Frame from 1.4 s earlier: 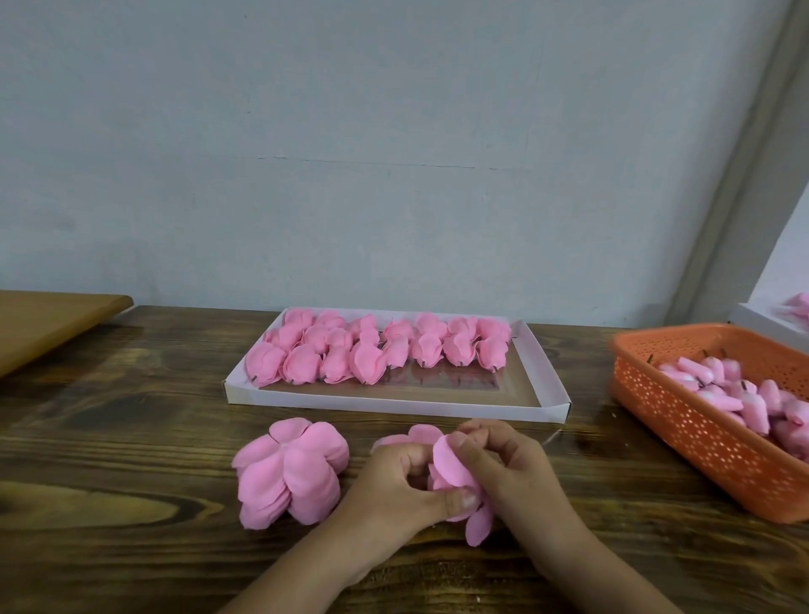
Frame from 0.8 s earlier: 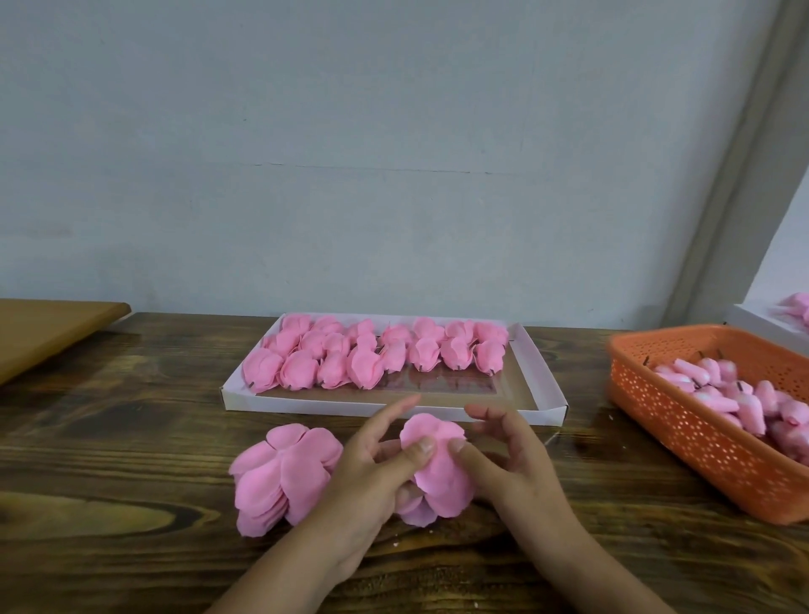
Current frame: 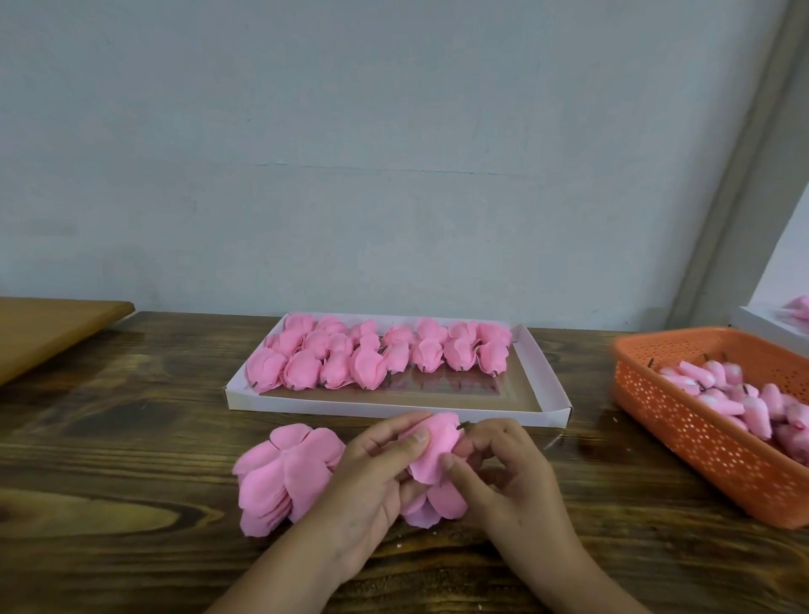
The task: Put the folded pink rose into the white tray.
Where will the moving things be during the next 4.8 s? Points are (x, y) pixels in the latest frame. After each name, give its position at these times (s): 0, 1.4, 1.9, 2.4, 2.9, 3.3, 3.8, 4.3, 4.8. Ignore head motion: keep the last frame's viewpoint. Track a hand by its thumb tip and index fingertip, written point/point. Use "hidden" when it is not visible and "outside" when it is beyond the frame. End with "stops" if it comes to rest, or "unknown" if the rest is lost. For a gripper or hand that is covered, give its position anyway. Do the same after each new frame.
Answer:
pink folded rose: (434, 447) (446, 448) (440, 459) (444, 461) (444, 453) (444, 445) (439, 461) (449, 457) (453, 460)
left hand: (428, 439)/(437, 420) (400, 436)/(439, 402) (409, 446)/(427, 414) (423, 456)/(449, 423) (448, 448)/(442, 453) (440, 442)/(430, 428) (408, 433)/(431, 393) (418, 453)/(431, 443) (425, 462)/(440, 455)
right hand: (439, 461)/(452, 462) (444, 460)/(463, 450) (439, 472)/(456, 454) (448, 463)/(464, 449) (442, 466)/(458, 450) (452, 450)/(462, 437) (440, 473)/(455, 449) (442, 462)/(462, 446) (449, 467)/(462, 450)

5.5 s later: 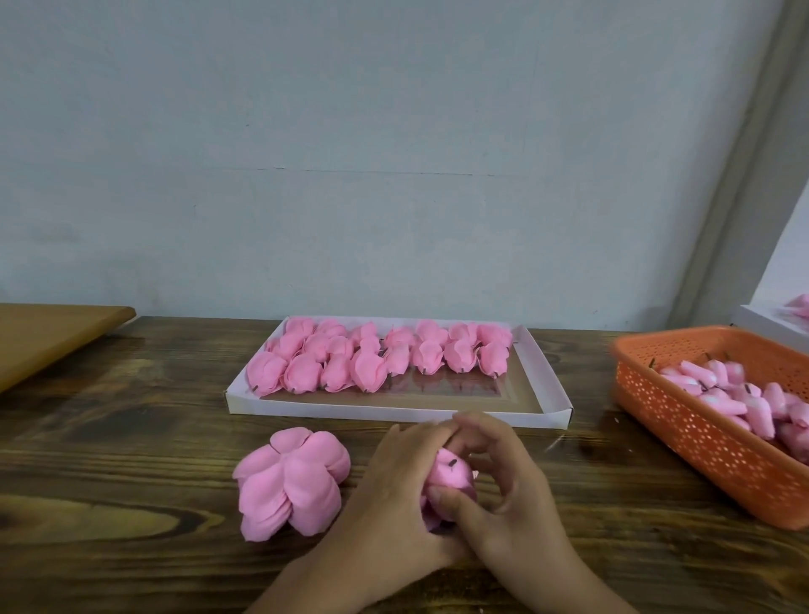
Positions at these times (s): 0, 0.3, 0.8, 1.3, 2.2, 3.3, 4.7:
pink folded rose: (447, 477) (440, 475) (435, 486) (421, 448) (404, 464) (404, 485) (407, 487)
left hand: (482, 526)/(483, 438) (462, 491)/(470, 437) (454, 502)/(458, 420) (505, 498)/(465, 422) (443, 428)/(448, 469) (410, 418)/(411, 478) (406, 416)/(406, 467)
right hand: (427, 494)/(449, 418) (420, 503)/(438, 432) (433, 500)/(424, 467) (440, 469)/(402, 428) (420, 509)/(421, 545) (418, 528)/(414, 542) (412, 519)/(420, 549)

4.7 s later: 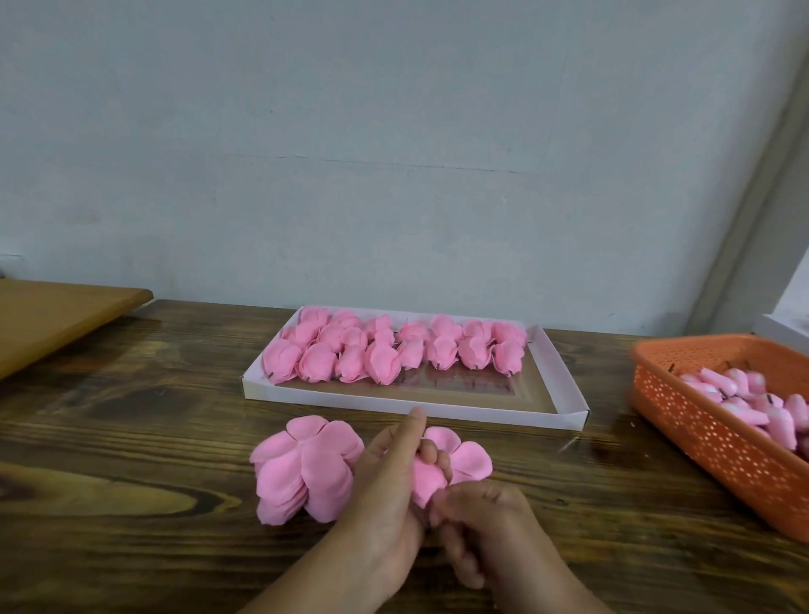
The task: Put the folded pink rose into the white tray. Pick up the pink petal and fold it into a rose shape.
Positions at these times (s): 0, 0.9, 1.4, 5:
pink folded rose: (426, 480) (438, 480) (482, 388) (421, 367)
left hand: (426, 409)/(425, 460) (441, 416)/(442, 464) (430, 442)/(456, 438) (418, 444)/(432, 414)
right hand: (430, 512)/(437, 542) (424, 499)/(443, 498) (475, 393)/(494, 398) (746, 329)/(735, 330)

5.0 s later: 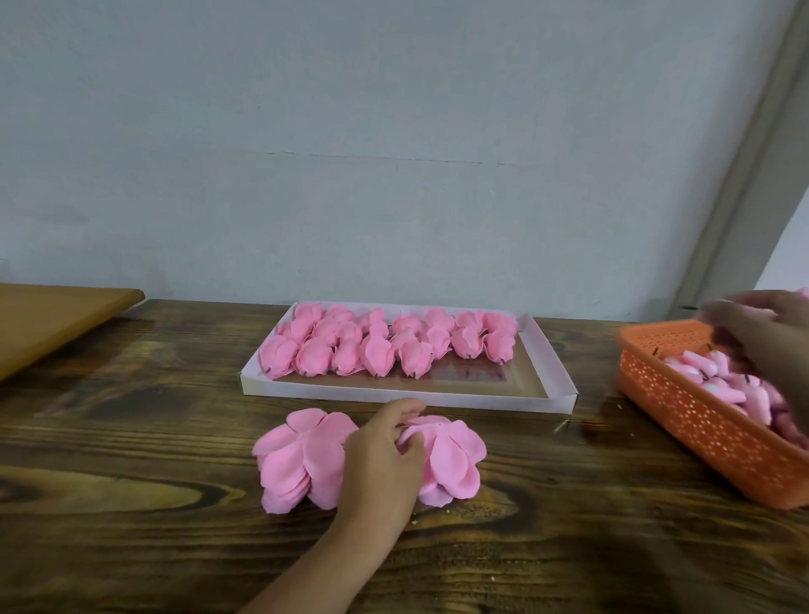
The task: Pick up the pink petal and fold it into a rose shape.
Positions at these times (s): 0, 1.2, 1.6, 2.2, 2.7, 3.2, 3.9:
pink rose bud core: hidden (471, 413) (467, 415) (460, 420) (461, 417) (459, 416) (447, 431)
pink petal sheet: (441, 442) (439, 438) (438, 436) (434, 428) (442, 424) (440, 426) (436, 435)
left hand: (416, 432)/(428, 402) (408, 456)/(429, 404) (417, 458)/(432, 403) (421, 448)/(429, 400) (441, 447)/(429, 376) (432, 429)/(400, 373) (433, 410)/(438, 411)
right hand: (721, 312)/(711, 314) (456, 413)/(446, 421) (454, 420)/(444, 421) (449, 429)/(441, 429) (449, 431)/(442, 405) (448, 433)/(455, 413) (436, 444)/(436, 417)

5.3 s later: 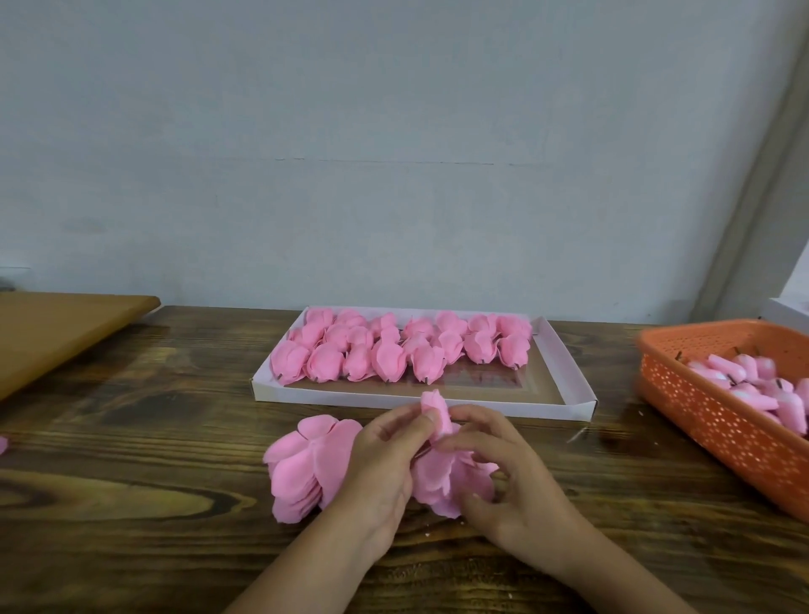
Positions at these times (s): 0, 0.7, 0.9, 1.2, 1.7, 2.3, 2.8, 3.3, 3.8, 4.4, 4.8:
pink rose bud core: (436, 413) (463, 421) (465, 418) (462, 422) (465, 428) (466, 431) (478, 419) (465, 422) (431, 401) (462, 416) (472, 426)
pink petal sheet: (439, 441) (464, 440) (466, 437) (463, 438) (467, 442) (466, 445) (477, 437) (467, 438) (444, 430) (469, 426) (475, 432)
left hand: (435, 415)/(439, 410) (464, 413)/(472, 418) (474, 430)/(466, 408) (447, 416)/(464, 413) (464, 426)/(465, 420) (450, 423)/(462, 410) (470, 444)/(480, 408) (470, 441)/(458, 420) (428, 413)/(429, 406) (454, 431)/(450, 414) (477, 442)/(469, 419)
right hand: (461, 491)/(430, 457) (465, 432)/(467, 437) (464, 432)/(472, 427) (461, 437)/(458, 411) (460, 439)/(458, 427) (463, 442)/(455, 426) (474, 430)/(469, 417) (474, 424)/(459, 421) (457, 459)/(453, 432) (483, 424)/(459, 423) (484, 417)/(478, 424)

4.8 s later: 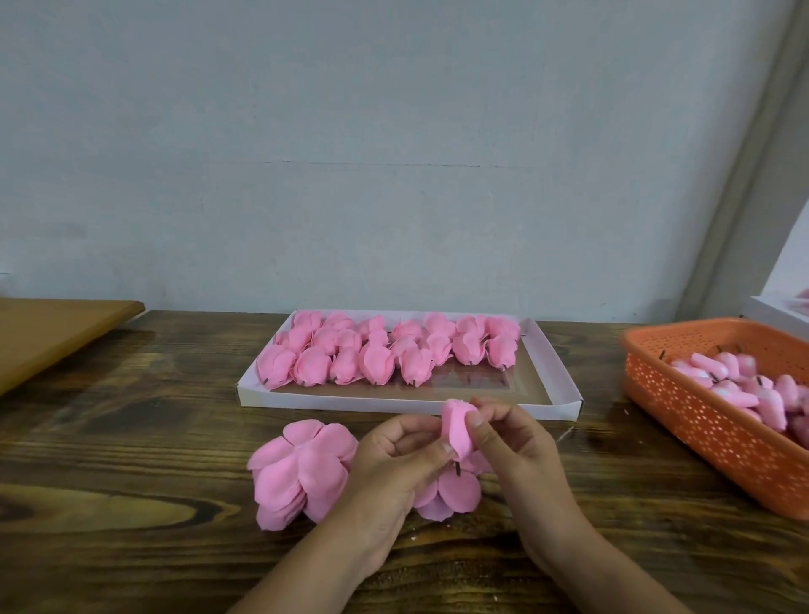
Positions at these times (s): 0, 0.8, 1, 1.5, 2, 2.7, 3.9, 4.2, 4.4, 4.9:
left hand: (462, 445)/(454, 421) (458, 440)/(449, 423) (462, 446)/(453, 423) (455, 438)/(456, 430) (461, 440)/(451, 428) (457, 439)/(440, 428) (454, 445)/(457, 430) (456, 444)/(452, 430) (457, 441)/(453, 420) (439, 436)/(442, 412)
right hand: (469, 419)/(463, 426) (462, 423)/(461, 417) (470, 420)/(469, 429) (470, 419)/(471, 433) (464, 420)/(466, 421) (472, 426)/(480, 415) (446, 440)/(444, 413) (444, 440)/(443, 405) (452, 434)/(445, 404) (449, 442)/(445, 408)

